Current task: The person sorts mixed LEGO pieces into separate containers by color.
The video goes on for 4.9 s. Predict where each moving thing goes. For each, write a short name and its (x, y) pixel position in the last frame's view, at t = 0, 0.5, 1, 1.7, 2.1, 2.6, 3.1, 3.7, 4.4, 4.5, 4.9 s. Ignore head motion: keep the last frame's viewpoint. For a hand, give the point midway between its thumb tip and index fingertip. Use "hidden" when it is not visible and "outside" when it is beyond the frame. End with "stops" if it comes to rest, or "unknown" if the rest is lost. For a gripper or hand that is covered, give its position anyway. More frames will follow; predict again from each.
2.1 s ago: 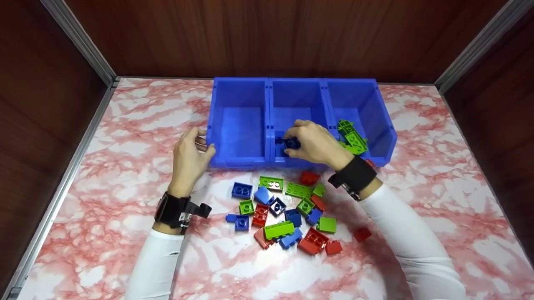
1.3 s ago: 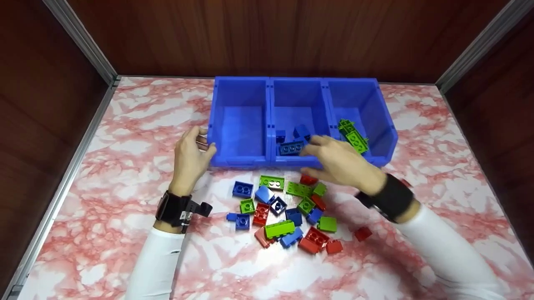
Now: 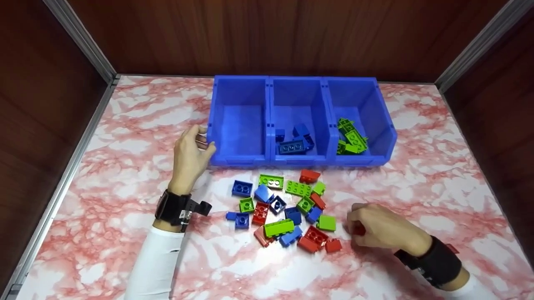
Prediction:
small red brick: (358, 228) (340, 193) (288, 160) hidden hidden hidden (241, 148) stops
right hand: (357, 233) (336, 199) (285, 165) (238, 139) (235, 139) (236, 140) (253, 127) (350, 111) (397, 128) stops

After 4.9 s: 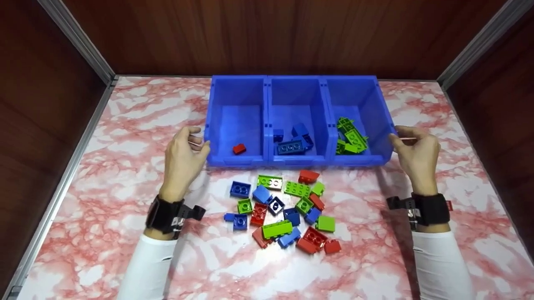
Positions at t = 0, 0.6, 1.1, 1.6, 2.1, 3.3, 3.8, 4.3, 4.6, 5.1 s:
red sloped brick: (308, 176) (308, 176) (308, 176) hidden hidden (254, 118) hidden hidden hidden (237, 138)
left hand: (210, 135) (275, 161) (313, 177) (322, 174) (317, 177) (258, 117) (251, 124) (251, 126) (255, 130) (289, 183)

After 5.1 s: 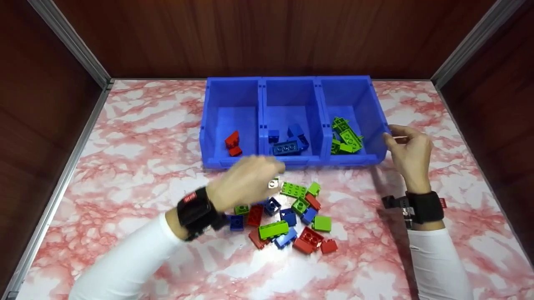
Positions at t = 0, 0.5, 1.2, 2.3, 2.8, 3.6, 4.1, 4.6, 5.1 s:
long green brick: (273, 229) (281, 228) (296, 200) (365, 150) (365, 148) (360, 145) stops
left hand: (284, 183) (284, 230) (301, 205) (369, 146) (366, 141) (329, 172) (316, 189) (308, 200) (313, 224)

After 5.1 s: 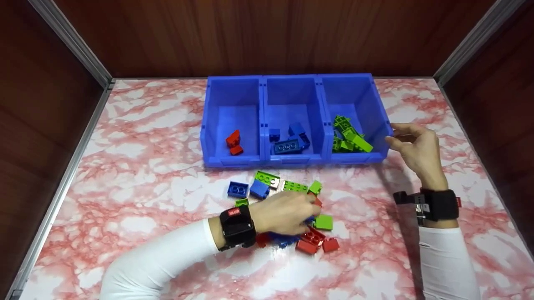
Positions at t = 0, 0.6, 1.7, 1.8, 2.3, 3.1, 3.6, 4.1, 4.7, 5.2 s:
red rectangular brick: (307, 247) (312, 247) (246, 136) (246, 138) (253, 141) (251, 147) stops
red rectangular brick: (261, 213) (261, 213) (261, 213) (261, 213) (261, 213) (261, 213) (261, 213) (264, 217) (257, 195) (240, 144)
left hand: (314, 223) (316, 243) (250, 135) (250, 137) (257, 139) (271, 173) (272, 212) (271, 218) (266, 200) (249, 149)

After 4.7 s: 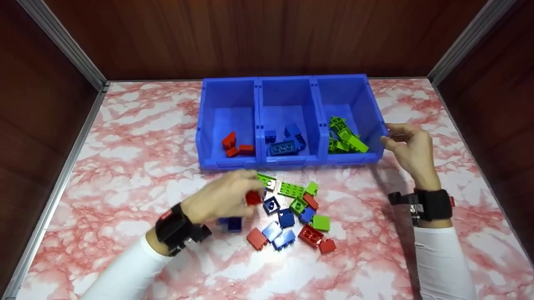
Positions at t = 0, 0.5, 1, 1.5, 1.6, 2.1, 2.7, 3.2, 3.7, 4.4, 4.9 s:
red rectangular brick: (253, 197) (236, 146) (237, 147) (235, 148) (234, 148) (230, 150) stops
light blue square brick: (256, 191) (256, 191) (256, 191) (256, 191) (256, 191) (256, 191) (261, 196) (262, 194) (284, 169) hidden hidden
left hand: (262, 201) (245, 151) (244, 147) (244, 148) (244, 149) (265, 173) (266, 195) (267, 192) (292, 170) (315, 143) (315, 147)

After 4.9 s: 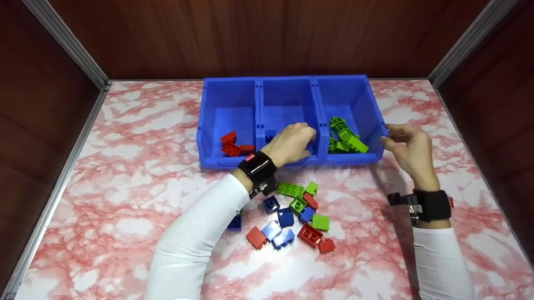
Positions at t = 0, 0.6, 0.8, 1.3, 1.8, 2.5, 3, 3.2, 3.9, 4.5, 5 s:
dark blue rectangular brick: (235, 193) (235, 193) (235, 193) (238, 190) (237, 191) (275, 169) (304, 144) (307, 146) (306, 147) (300, 147) (300, 147)
left hand: (315, 147) (287, 174) (265, 181) (241, 189) (245, 191) (281, 171) (305, 144) (307, 144) (310, 147) (291, 177) (279, 207)

